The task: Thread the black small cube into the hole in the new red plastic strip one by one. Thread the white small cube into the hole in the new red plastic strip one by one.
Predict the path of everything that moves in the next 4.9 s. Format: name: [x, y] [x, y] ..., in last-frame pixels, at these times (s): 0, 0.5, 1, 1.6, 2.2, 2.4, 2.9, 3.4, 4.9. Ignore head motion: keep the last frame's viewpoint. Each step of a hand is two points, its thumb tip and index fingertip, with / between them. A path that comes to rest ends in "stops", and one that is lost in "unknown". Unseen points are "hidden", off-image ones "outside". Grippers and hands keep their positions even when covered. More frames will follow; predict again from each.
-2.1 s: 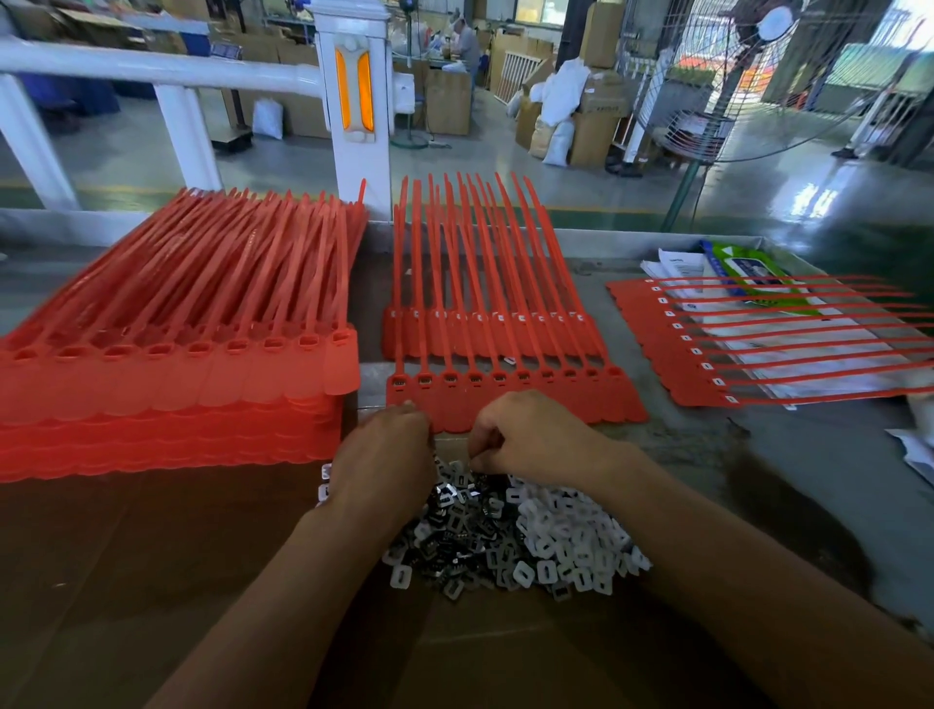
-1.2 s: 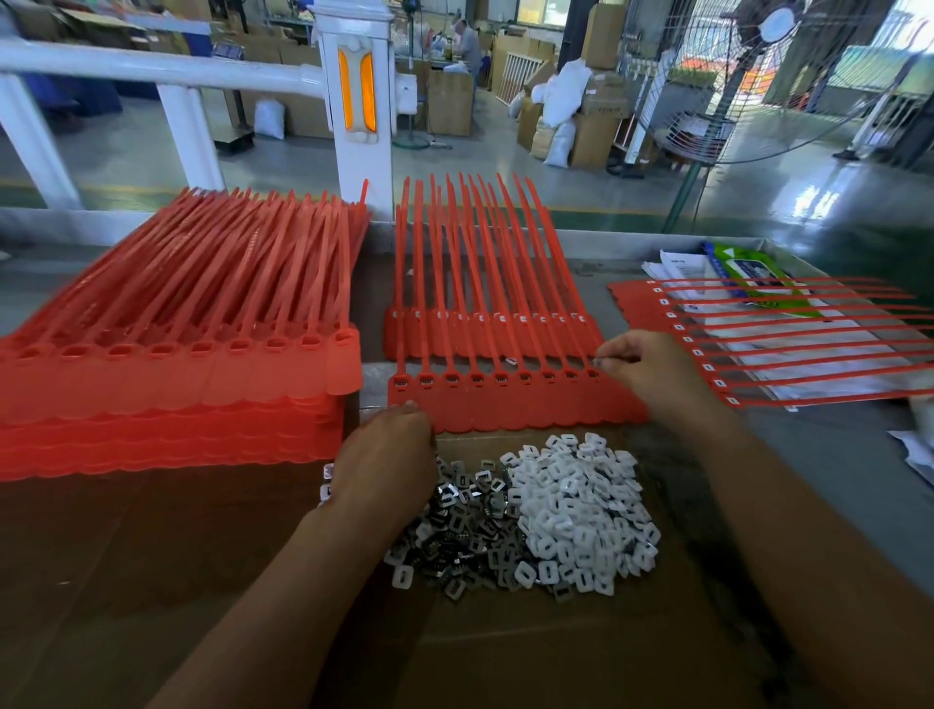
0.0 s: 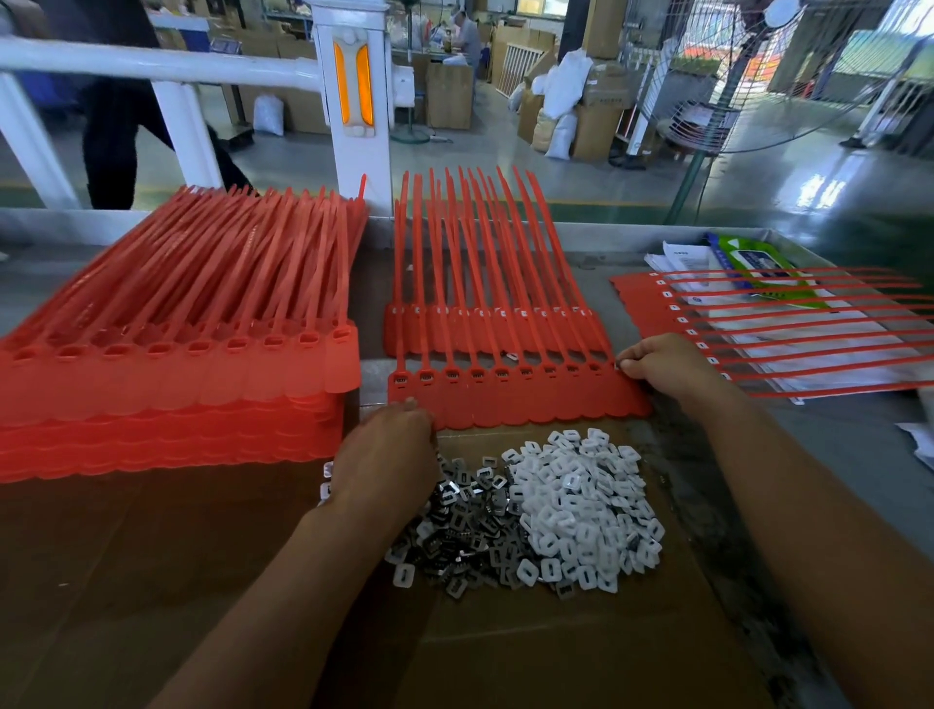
small white plastic insert: hidden hidden hidden hidden [523, 449] [492, 425] [423, 373] [398, 378] hidden
right hand: [622, 363]/[610, 363] [620, 364]/[610, 364] [615, 366]/[613, 364] [554, 397]/[551, 393] [517, 445]/[523, 436] [513, 430]/[515, 416] [419, 368]/[414, 370] [397, 373]/[394, 369] [396, 375]/[404, 361]

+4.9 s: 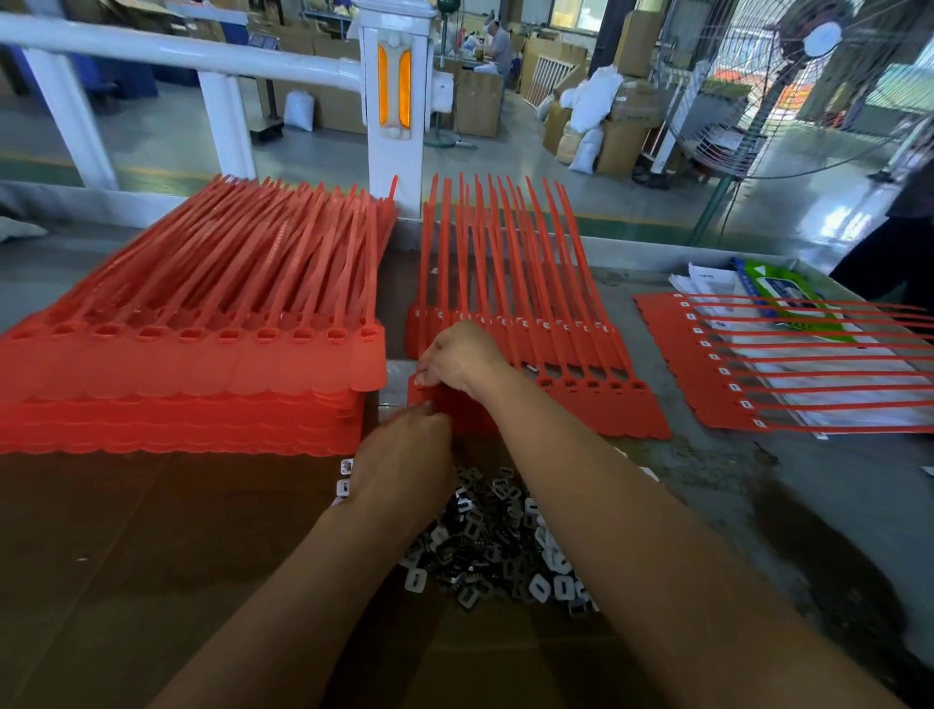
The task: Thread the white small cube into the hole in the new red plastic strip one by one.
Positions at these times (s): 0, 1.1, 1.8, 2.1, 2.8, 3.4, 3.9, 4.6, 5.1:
small white plastic insert: hidden [540, 456] [494, 381] [448, 372] [443, 381] stops
right hand: [415, 378]/[423, 363] [534, 459]/[530, 450] [488, 380]/[492, 379] [445, 366]/[443, 366] [436, 380]/[441, 365] [436, 379]/[443, 370] [448, 376]/[448, 366] [554, 437]/[555, 437] [556, 463]/[558, 452]

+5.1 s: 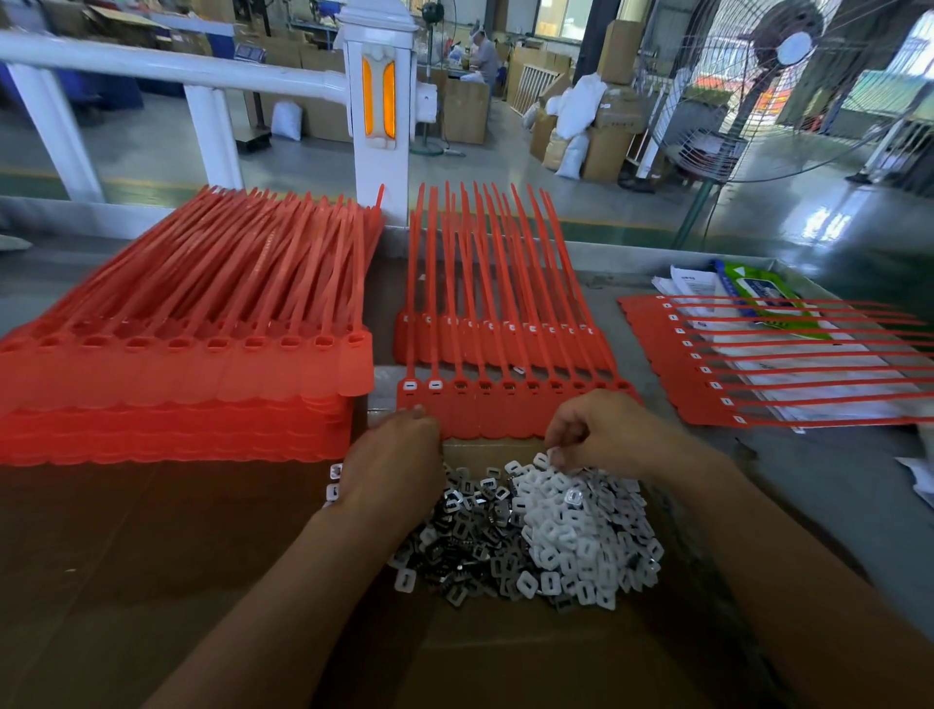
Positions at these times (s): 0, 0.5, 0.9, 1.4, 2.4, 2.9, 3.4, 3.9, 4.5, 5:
small white plastic insert: [553, 455] [525, 420] [503, 393] [459, 377] [460, 385] stops
small white plastic insert: hidden hidden hidden hidden hidden hidden hidden [537, 454] [530, 420] [490, 377]
right hand: [543, 463]/[544, 452] [538, 419]/[538, 409] [496, 403]/[492, 389] [458, 371]/[454, 375] [452, 387]/[452, 376] [456, 384]/[459, 371] [514, 427]/[518, 425] [529, 455]/[536, 453] [520, 426]/[521, 420] [489, 371]/[485, 367]

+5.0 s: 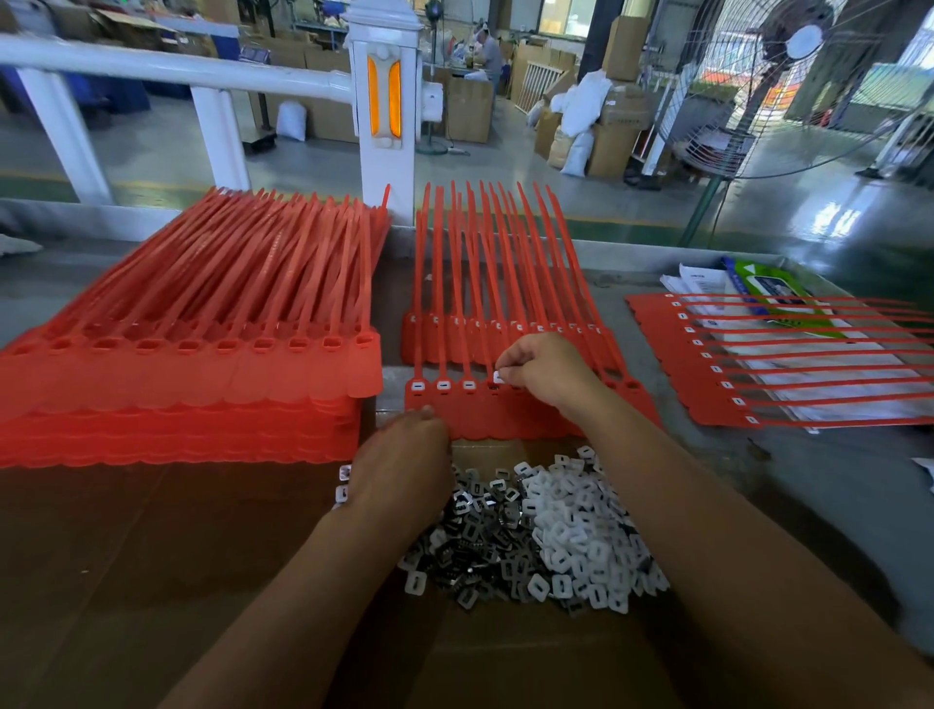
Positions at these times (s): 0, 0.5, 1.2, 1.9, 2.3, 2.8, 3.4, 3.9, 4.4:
small white plastic insert: hidden hidden hidden hidden hidden hidden [559, 454] [540, 406] [519, 381]
right hand: [496, 371]/[493, 367] [487, 378]/[482, 382] [486, 385]/[488, 375] [485, 384]/[490, 377] [496, 383]/[497, 373] [544, 428]/[548, 425] [557, 456]/[560, 449] [530, 408]/[526, 400] [516, 374]/[516, 375]

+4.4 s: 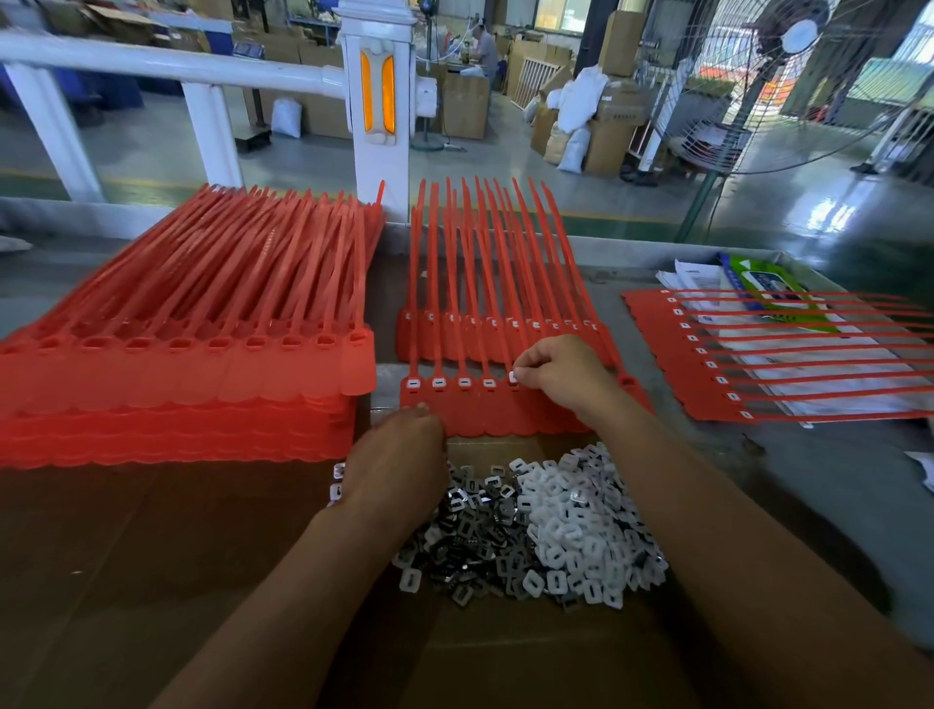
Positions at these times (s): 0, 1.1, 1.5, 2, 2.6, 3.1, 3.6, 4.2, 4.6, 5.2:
small white plastic insert: hidden hidden hidden hidden hidden [578, 453] [576, 428] [541, 376] [535, 382] [534, 383]
right hand: [511, 371]/[511, 372] [511, 382]/[507, 370] [503, 367]/[509, 356] [512, 379]/[505, 373] [549, 417]/[548, 411] [573, 461]/[566, 448] [572, 433]/[566, 422] [540, 371]/[530, 367] [531, 379]/[523, 373] [535, 381]/[527, 369]

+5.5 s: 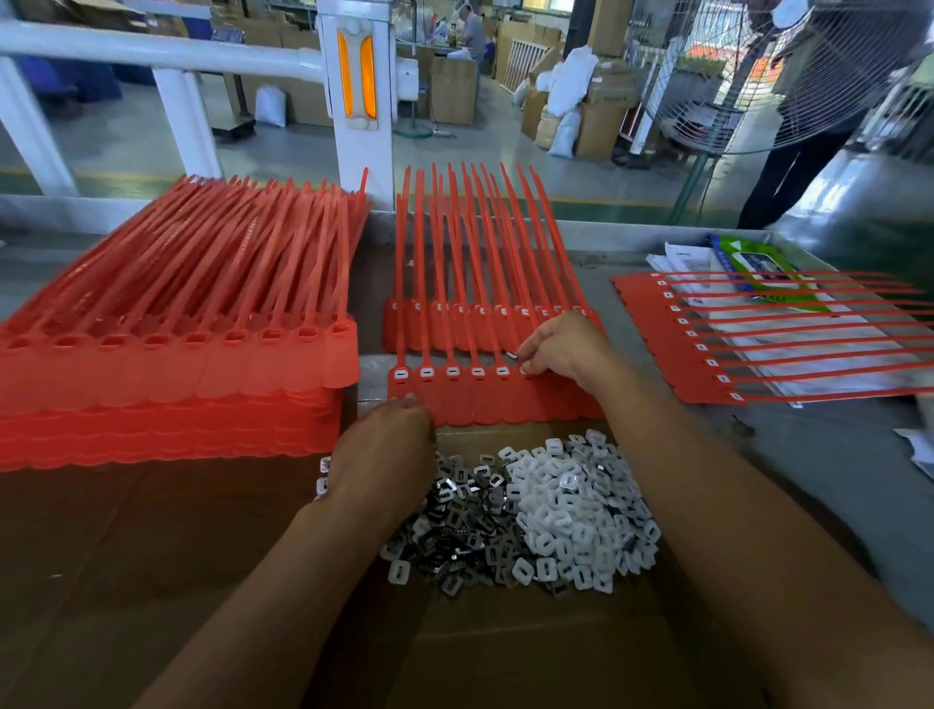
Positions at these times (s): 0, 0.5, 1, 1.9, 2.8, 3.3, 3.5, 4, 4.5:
small white plastic insert: hidden hidden hidden [567, 377] [551, 367] stops
right hand: [521, 372]/[516, 356] [527, 365]/[514, 356] [551, 413]/[550, 406] [555, 362]/[558, 370] [545, 361]/[540, 356] stops

